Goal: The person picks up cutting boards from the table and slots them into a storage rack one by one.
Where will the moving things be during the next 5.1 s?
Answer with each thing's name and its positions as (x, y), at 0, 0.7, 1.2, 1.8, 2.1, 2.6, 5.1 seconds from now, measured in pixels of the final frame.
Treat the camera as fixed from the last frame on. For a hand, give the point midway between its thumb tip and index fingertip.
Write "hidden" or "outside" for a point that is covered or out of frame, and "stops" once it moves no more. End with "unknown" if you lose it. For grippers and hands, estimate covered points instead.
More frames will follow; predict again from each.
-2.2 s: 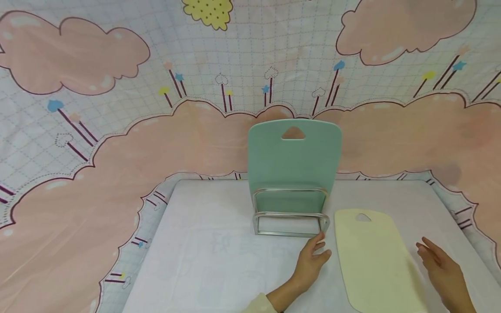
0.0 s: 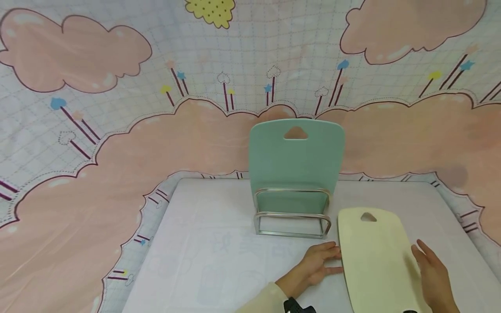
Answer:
cream cutting board: (380, 261) (383, 258) (382, 253) (385, 246) (386, 243) (392, 236) (369, 204)
left hand: (334, 247) (348, 246) (348, 236) (349, 233) (348, 230) (351, 228) (321, 203)
right hand: (411, 242) (413, 240) (413, 232) (418, 229) (420, 229) (429, 230) unknown

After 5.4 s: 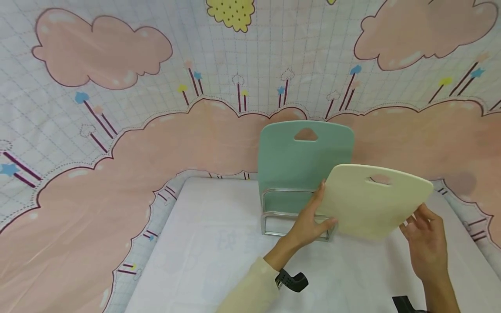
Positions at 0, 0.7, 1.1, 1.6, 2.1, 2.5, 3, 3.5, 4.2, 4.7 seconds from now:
cream cutting board: (372, 203) (353, 198) (343, 198) (334, 198) (329, 198) (322, 198) (315, 200) (307, 203) stops
left hand: (325, 200) (309, 197) (301, 196) (294, 196) (290, 197) (283, 198) (278, 199) (271, 201) stops
right hand: (409, 216) (385, 211) (375, 209) (368, 209) (362, 208) (355, 207) (349, 207) (342, 206) (337, 207) (335, 206)

